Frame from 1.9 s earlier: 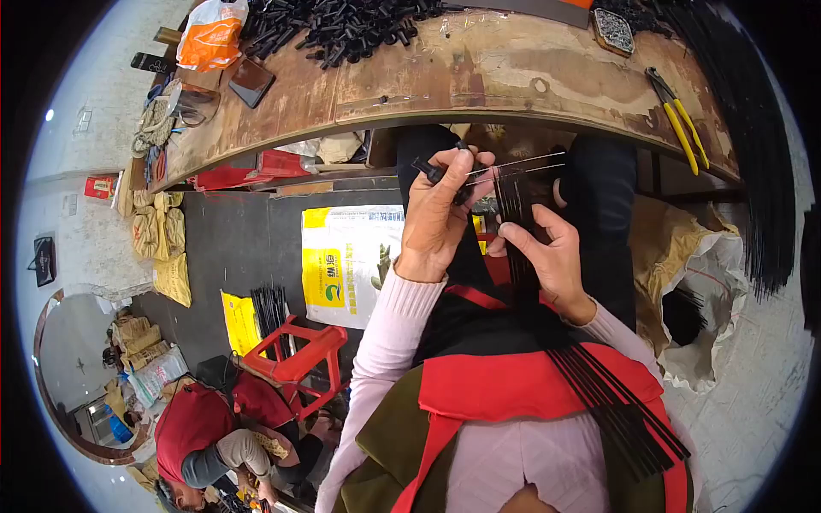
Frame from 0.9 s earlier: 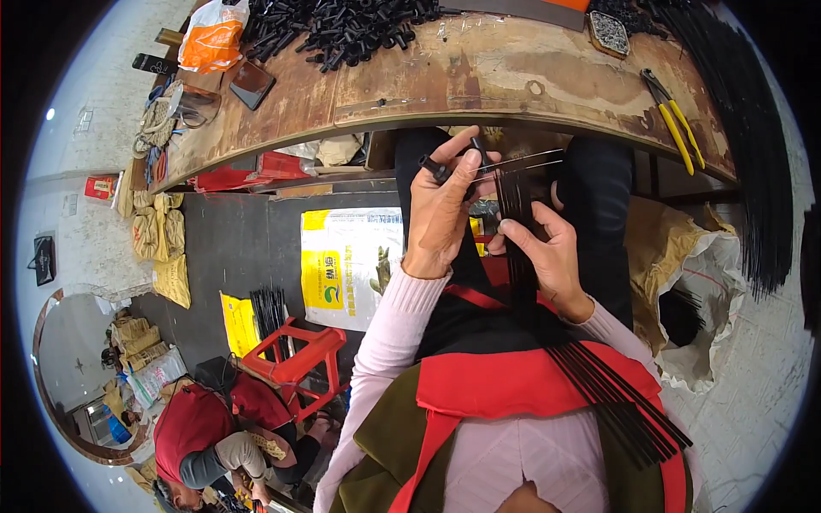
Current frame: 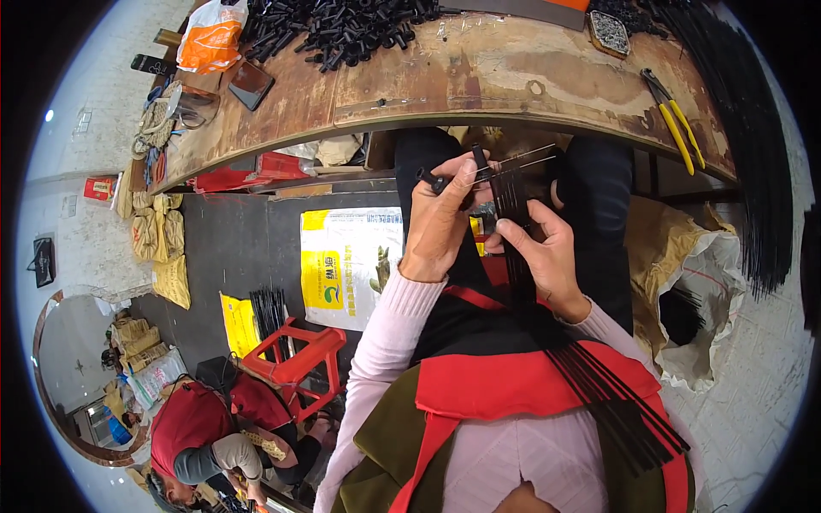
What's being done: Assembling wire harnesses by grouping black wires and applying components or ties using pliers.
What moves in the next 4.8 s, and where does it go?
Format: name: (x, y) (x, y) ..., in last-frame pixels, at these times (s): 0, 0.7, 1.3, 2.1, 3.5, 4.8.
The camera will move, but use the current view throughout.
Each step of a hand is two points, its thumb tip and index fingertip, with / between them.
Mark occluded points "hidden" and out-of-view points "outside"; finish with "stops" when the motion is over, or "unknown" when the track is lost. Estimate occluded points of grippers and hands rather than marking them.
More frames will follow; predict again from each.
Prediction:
black plastic tubular hub: (432, 181) (438, 192) (448, 193) (478, 137) (480, 129) (478, 139)
left hand: (473, 168)/(481, 156) (477, 182)/(479, 155) (473, 178)/(495, 171) (478, 151)/(479, 132) (476, 138)/(474, 120) (489, 180)/(455, 117)
right hand: (503, 221)/(498, 214) (506, 209)/(495, 200) (507, 208)/(491, 197) (503, 211)/(487, 184) (504, 208)/(490, 181) (506, 205)/(490, 178)

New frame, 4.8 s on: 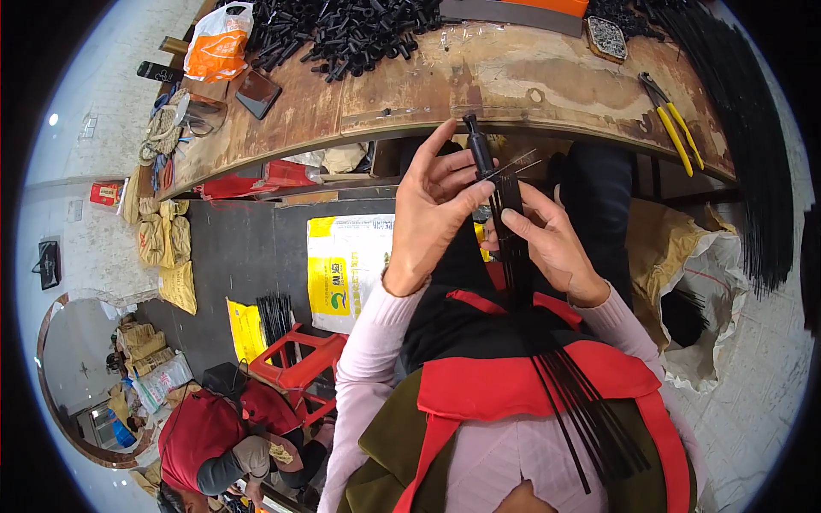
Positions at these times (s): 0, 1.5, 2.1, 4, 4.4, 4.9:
bundle of thin black rods threaded with wire: (523, 314) (522, 304) (476, 229) (462, 224) (460, 223) (473, 212)
black plastic tubular hub: (480, 147) (475, 143) (442, 136) (438, 134) (440, 131) (456, 106)
left hand: (490, 188)/(457, 127) (478, 185)/(477, 144) (457, 182)/(459, 152) (439, 163)/(451, 142) (447, 160)/(459, 140) (454, 141)/(464, 120)
right hand: (508, 211)/(492, 185) (503, 210)/(483, 194) (485, 207)/(478, 191) (474, 196)/(476, 190) (474, 193)/(478, 190) (493, 180)/(486, 169)

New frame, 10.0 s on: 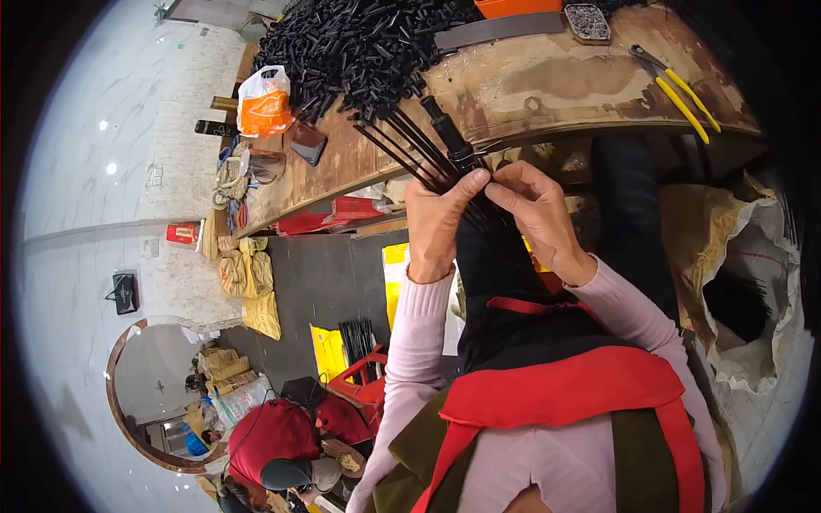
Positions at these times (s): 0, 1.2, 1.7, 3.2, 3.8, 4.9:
black plastic tubular hub: (446, 130) (454, 132) (454, 131) (474, 153) (467, 157) (464, 154)
left hand: (484, 173)/(474, 159) (486, 173)/(481, 162) (484, 174)/(483, 158) (509, 198)/(501, 177) (505, 202)/(494, 174) (501, 192)/(495, 175)
right hand: (490, 192)/(491, 182) (496, 186)/(490, 177) (493, 191)/(489, 181) (480, 154)/(438, 121) (478, 156)/(444, 125) (462, 151)/(435, 113)

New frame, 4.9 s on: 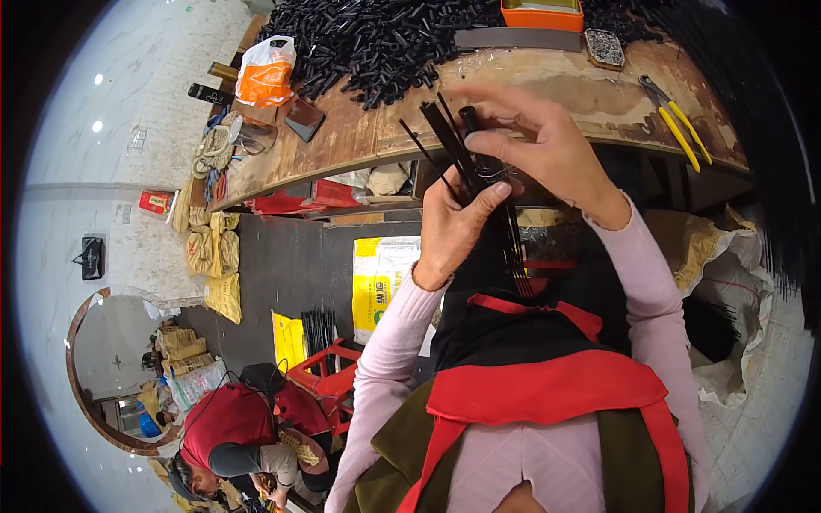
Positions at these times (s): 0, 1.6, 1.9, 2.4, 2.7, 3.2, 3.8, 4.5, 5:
bundle of thin black rods threaded with wire: (482, 205) (468, 212) (464, 206) (456, 213) (461, 218) (463, 203) (475, 205) (498, 220) (498, 215)
black plastic tubular hub: (480, 144) (458, 147) (446, 147) (438, 154) (443, 160) (437, 164) (473, 162) (517, 187) (513, 176)
yellow-handled pliers: (672, 115) (672, 115) (672, 115) (672, 115) (672, 115) (662, 112) (589, 209) (584, 260) (587, 232)
left hand: (508, 186)/(503, 170) (490, 183)/(485, 167) (489, 184)/(495, 178) (478, 193)/(486, 187) (484, 190)/(494, 186) (487, 191)/(487, 195) (512, 201)/(520, 191) (540, 237)/(556, 203) (542, 231)/(557, 201)
right hand: (483, 139)/(462, 99) (492, 191)/(495, 186) (487, 202)/(493, 197) (483, 200)/(471, 197) (489, 200)/(460, 199) (644, 142)/(664, 127) (595, 225)/(581, 210) (581, 297)/(582, 258) (603, 266)/(607, 232)

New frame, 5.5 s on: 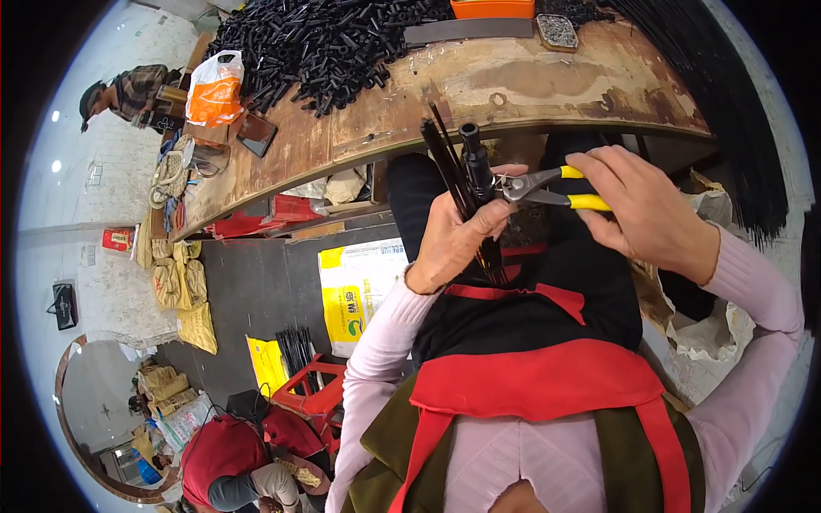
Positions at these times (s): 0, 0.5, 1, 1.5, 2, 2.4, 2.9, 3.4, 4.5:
bundle of thin black rods threaded with wire: (468, 205) (467, 207) (467, 218) (483, 202) (455, 194) (462, 194) (470, 198) (474, 186) (488, 220)
black plastic tubular hub: (476, 160) (474, 168) (484, 184) (497, 163) (456, 152) (462, 150) (482, 164) (488, 149) (502, 185)
yellow-handled pliers: (564, 187) (558, 208) (564, 233) (584, 208) (543, 168) (555, 159) (569, 190) (575, 183) (580, 249)
left hand: (508, 202)/(518, 174) (502, 209)/(512, 196) (509, 224)/(510, 224) (521, 207)/(521, 205) (483, 184)/(485, 179) (494, 185)/(490, 186) (517, 210)/(507, 198) (522, 188)/(523, 160) (528, 232)/(531, 209)
right hand: (587, 206)/(581, 169) (570, 234)/(570, 216) (561, 249)/(587, 273) (571, 225)/(605, 234) (575, 188)/(532, 148) (568, 168)/(531, 132) (579, 229)/(567, 183) (581, 211)/(577, 169) (562, 257)/(562, 257)

